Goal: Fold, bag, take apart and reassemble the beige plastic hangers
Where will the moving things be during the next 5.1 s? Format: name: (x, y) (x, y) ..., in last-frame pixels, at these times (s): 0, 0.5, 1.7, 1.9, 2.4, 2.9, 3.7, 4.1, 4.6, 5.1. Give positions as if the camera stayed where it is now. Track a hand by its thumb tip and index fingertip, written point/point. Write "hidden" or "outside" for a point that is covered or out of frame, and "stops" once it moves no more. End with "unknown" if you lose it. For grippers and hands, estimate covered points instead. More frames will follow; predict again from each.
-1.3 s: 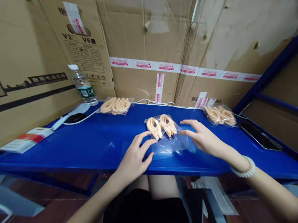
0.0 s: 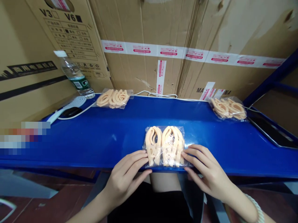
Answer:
clear bag packed with beige hangers: (164, 147) (172, 159) (232, 105) (229, 106) (231, 104) stops
clear plastic bag: (115, 98) (115, 98) (115, 98) (115, 98) (121, 97) (120, 97) (143, 95) (167, 114) (159, 128) (161, 129)
left hand: (146, 168)/(149, 160) (150, 176)/(156, 182) (231, 95)/(226, 95) (217, 113)/(214, 104) (117, 85)/(118, 80) (109, 93)/(106, 91) (134, 93)/(134, 84) (158, 120)/(164, 116) (164, 122)/(161, 122) (151, 121)/(146, 122)
right hand: (188, 167)/(182, 155) (213, 181)/(201, 178) (242, 95)/(243, 97) (248, 89)/(246, 90) (159, 85)/(158, 84) (122, 92)/(124, 94) (149, 99)/(153, 95) (171, 110)/(171, 106) (187, 113)/(180, 111) (184, 127)/(176, 132)

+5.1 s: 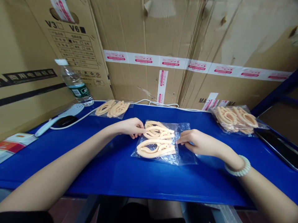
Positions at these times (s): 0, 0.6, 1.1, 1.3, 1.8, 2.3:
clear plastic bag: (161, 142) (157, 132) (161, 134) (162, 136) (161, 135) (145, 122)
left hand: (150, 135)/(144, 135) (147, 117)/(144, 117) (150, 121)/(148, 121) (152, 122)/(149, 123) (151, 120)/(150, 122) (139, 105)/(136, 108)
right hand: (186, 143)/(177, 149) (176, 138)/(166, 134) (171, 150)/(159, 138) (170, 152)/(158, 141) (169, 152)/(163, 134) (170, 145)/(168, 136)

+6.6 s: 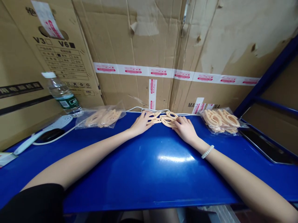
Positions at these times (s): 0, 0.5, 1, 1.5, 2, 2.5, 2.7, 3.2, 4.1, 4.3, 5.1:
beige folding hanger (main body): (151, 121) (149, 133) (155, 137) (156, 138) (153, 143) (146, 142) (146, 142) (146, 142) (154, 136) (152, 140) (146, 156)
folded beige hanger: (153, 115) (143, 115) stops
folded beige hanger: (169, 122) (167, 121) (166, 122) (168, 123) (168, 123) (167, 123) (166, 122) (156, 119) stops
folded beige hanger: (173, 115) (172, 116) (172, 116) (172, 116) (172, 116) (172, 117) (170, 115) (159, 112) stops
small beige hanger end piece: hidden hidden hidden hidden hidden (158, 148) (158, 148) (158, 149) (177, 126) (175, 129) (173, 141)
left hand: (153, 123)/(154, 114) (146, 135)/(147, 133) (147, 142)/(150, 140) (149, 144)/(151, 144) (151, 142)/(154, 136) (149, 132)/(150, 133) (149, 131)/(149, 133) (148, 130)/(148, 132) (155, 134)/(155, 134) (155, 139)/(153, 142) (159, 145)/(157, 153)
right hand: (174, 127)/(172, 124) (174, 126)/(172, 127) (174, 126)/(170, 126) (163, 142)/(164, 140) (160, 139)/(163, 139) (171, 125)/(175, 115) (167, 128)/(169, 116) (161, 123)/(161, 114) (168, 132)/(172, 131) (165, 138)/(166, 136) (166, 144)/(161, 146)

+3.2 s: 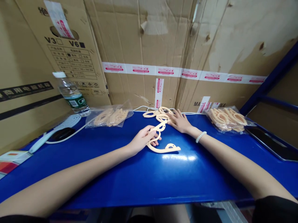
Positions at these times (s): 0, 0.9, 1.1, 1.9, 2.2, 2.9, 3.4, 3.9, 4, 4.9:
beige folding hanger (main body): (157, 140) (165, 135) (164, 139) (159, 155) (159, 157) (160, 157) (157, 142) (158, 140) (158, 140) (165, 141)
small beige hanger end piece: (172, 147) (189, 125) (187, 128) (187, 139) (189, 145) (190, 151) (189, 123) (190, 131) stops
left hand: (159, 129)/(158, 131) (167, 133)/(165, 133) (168, 137)/(164, 140) (170, 143)/(168, 151) (170, 144)/(166, 151) (170, 143)/(167, 151) (164, 130)/(165, 131) (159, 128)/(164, 127) (159, 128)/(164, 126) (166, 129)/(167, 133)
right hand: (168, 122)/(167, 113) (179, 131)/(181, 129) (176, 136)/(176, 134) (178, 143)/(173, 144) (180, 145)/(171, 147) (178, 147)/(173, 150) (189, 129)/(188, 129) (193, 133)/(189, 128) (194, 133)/(190, 128) (172, 151)/(168, 152)

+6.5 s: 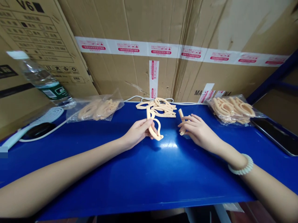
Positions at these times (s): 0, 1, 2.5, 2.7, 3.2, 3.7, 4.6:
beige folding hanger (main body): (153, 126) (152, 125) (161, 136) (160, 133) (160, 135) (165, 144) (166, 147)
small beige hanger end piece: hidden hidden hidden hidden (181, 141) (183, 153) (184, 157)
beige hanger hook: (158, 126) (158, 125) (163, 149) (161, 146) (158, 146) hidden hidden
left hand: (156, 118)/(154, 128) (154, 117)/(153, 126) (161, 135)/(161, 137) (159, 133)/(158, 136) (160, 136)/(163, 133) (165, 144)/(159, 143) (163, 145)/(158, 147)
right hand: (185, 129)/(182, 134) (184, 133)/(178, 129) (177, 144)/(167, 135) (177, 140)/(169, 133) (175, 135)/(174, 139) (171, 145)/(172, 154) (168, 149)/(172, 158)

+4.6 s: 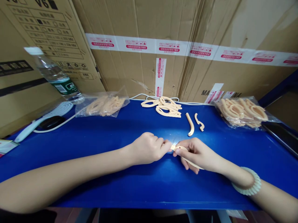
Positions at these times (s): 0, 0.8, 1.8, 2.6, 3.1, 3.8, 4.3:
beige folding hanger (main body): (170, 147) (146, 141) (159, 139) (157, 128) (145, 134) (146, 130) (143, 129)
small beige hanger end piece: (189, 159) (202, 119) (202, 123) stops
beige hanger hook: hidden (152, 139) (166, 133) (182, 132) (183, 135) (183, 144) (178, 127)
left hand: (167, 145)/(162, 146) (159, 122)/(157, 132) (161, 123)/(158, 125) (169, 149)/(170, 146) (170, 150)/(166, 148) (171, 151)/(166, 152) (164, 142)/(170, 140)
right hand: (173, 149)/(176, 158) (201, 116)/(197, 118) (171, 155)/(164, 147) (175, 150)/(171, 147) (173, 153)/(173, 150) (175, 152)/(177, 150) (178, 137)/(175, 136)

